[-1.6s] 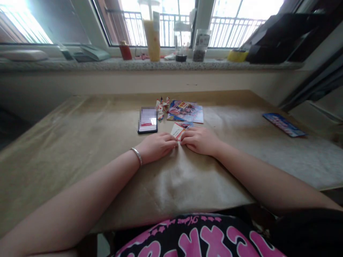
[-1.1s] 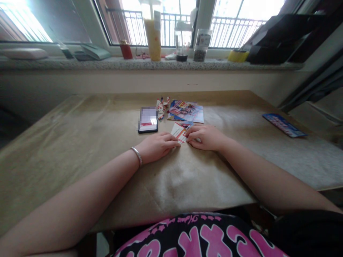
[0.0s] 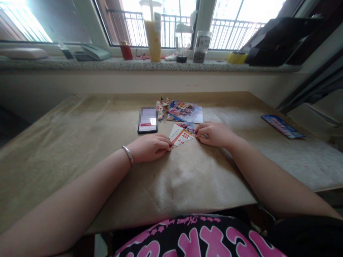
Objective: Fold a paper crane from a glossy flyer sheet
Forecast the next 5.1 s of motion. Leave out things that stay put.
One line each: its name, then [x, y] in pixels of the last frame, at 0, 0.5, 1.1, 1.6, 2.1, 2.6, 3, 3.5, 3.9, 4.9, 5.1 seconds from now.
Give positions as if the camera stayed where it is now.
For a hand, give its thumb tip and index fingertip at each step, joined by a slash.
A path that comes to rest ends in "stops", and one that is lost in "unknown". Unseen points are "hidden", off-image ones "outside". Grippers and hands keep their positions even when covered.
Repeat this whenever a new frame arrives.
folded glossy flyer sheet: [182, 134] [181, 134] [180, 135] [178, 136] [176, 141] [176, 145] stops
left hand: [165, 151]/[172, 153] [162, 151]/[168, 154] [170, 150]/[176, 147] [169, 149]/[176, 141] [168, 149]/[175, 146] [169, 153]/[177, 141] [170, 153]/[178, 141] [170, 152]/[178, 140] [170, 152]/[178, 140] [168, 148]/[172, 141] [166, 143]/[167, 141]
right hand: [200, 138]/[198, 140] [201, 136]/[198, 138] [187, 140]/[181, 135] [185, 141]/[178, 138] [183, 143]/[180, 134] [183, 144]/[179, 136] [185, 139]/[183, 140] [189, 138]/[185, 139] [190, 141]/[185, 141] [190, 145]/[181, 140] [188, 145]/[182, 141]

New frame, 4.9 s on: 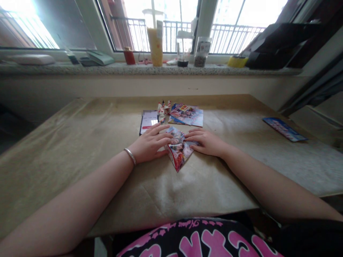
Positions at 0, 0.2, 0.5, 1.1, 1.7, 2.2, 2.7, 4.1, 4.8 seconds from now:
folded glossy flyer sheet: [178, 148] [178, 147] [177, 144] [177, 137] [178, 133] [178, 134] [179, 133] [178, 140] [177, 136]
left hand: [169, 150]/[174, 144] [168, 145]/[168, 143] [166, 144]/[165, 144] [163, 143]/[164, 143] [167, 140]/[164, 134] [162, 140]/[162, 137] [161, 141]/[163, 136] [169, 152]/[176, 151] [166, 152]/[178, 147]
right hand: [191, 147]/[183, 142] [190, 147]/[184, 144] [191, 152]/[185, 147] [196, 144]/[193, 146] [188, 139]/[194, 138] [194, 140]/[195, 138] [197, 136]/[195, 137] [192, 149]/[189, 148] [190, 146]/[189, 147]

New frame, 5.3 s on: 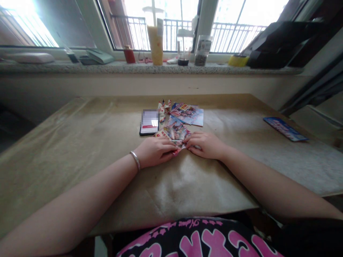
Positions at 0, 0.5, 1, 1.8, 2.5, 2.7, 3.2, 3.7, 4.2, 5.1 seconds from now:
left hand: [175, 155]/[179, 151] [172, 144]/[167, 150] [169, 143]/[167, 145] [168, 141]/[166, 143] [171, 148]/[173, 144] [170, 144]/[175, 141] [171, 145]/[173, 143] [176, 151]/[179, 140] [175, 150]/[176, 140] [176, 152]/[179, 141]
right hand: [190, 149]/[187, 150] [190, 150]/[187, 149] [188, 146]/[183, 146] [187, 144]/[181, 144] [189, 143]/[182, 142] [190, 143]/[183, 142] [190, 143]/[185, 143] [189, 143]/[184, 143] [189, 142]/[183, 142] [190, 142]/[187, 143]

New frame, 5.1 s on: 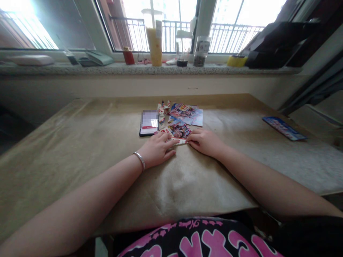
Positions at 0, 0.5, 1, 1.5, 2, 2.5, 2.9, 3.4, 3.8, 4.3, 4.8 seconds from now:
right hand: [189, 142]/[187, 143] [189, 142]/[188, 143] [189, 142]/[187, 143] [188, 143]/[184, 144] [188, 145]/[183, 146] [191, 144]/[190, 146] [195, 144]/[193, 145] [201, 142]/[201, 145] [205, 142]/[204, 145] [207, 141]/[205, 144] [196, 138]/[196, 139]

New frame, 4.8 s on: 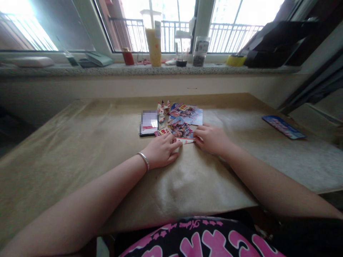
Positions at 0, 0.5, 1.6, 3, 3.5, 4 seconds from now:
left hand: [179, 154]/[182, 145] [179, 153]/[184, 144] [168, 149]/[172, 150] [156, 146]/[165, 151] [166, 148]/[176, 146] [162, 146]/[169, 150]
right hand: [196, 138]/[196, 138] [190, 143]/[187, 145] [192, 143]/[188, 145] [191, 144]/[188, 145] [187, 147]/[179, 147] [197, 142]/[191, 146]

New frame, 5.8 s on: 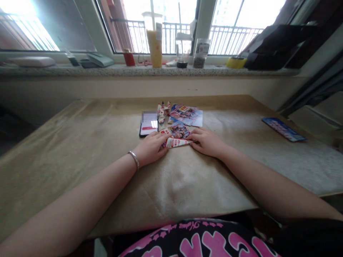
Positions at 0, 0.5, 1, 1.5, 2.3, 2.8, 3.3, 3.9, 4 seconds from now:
folded glossy flyer sheet: [177, 135] [178, 135] [177, 134] [177, 137] [178, 140] [179, 140] [179, 142] stops
left hand: [168, 147]/[171, 136] [168, 146]/[175, 136] [168, 143]/[174, 144] [171, 151]/[177, 152] [174, 152]/[176, 146] [171, 151]/[178, 147] [173, 155]/[179, 145] [173, 156]/[176, 147] [173, 157]/[176, 147]
right hand: [191, 143]/[187, 141] [191, 143]/[187, 140] [192, 143]/[190, 145] [189, 147]/[189, 147] [185, 151]/[180, 151] [191, 147]/[187, 150] [194, 146]/[192, 150] [191, 157]/[187, 152] [190, 157]/[187, 153]

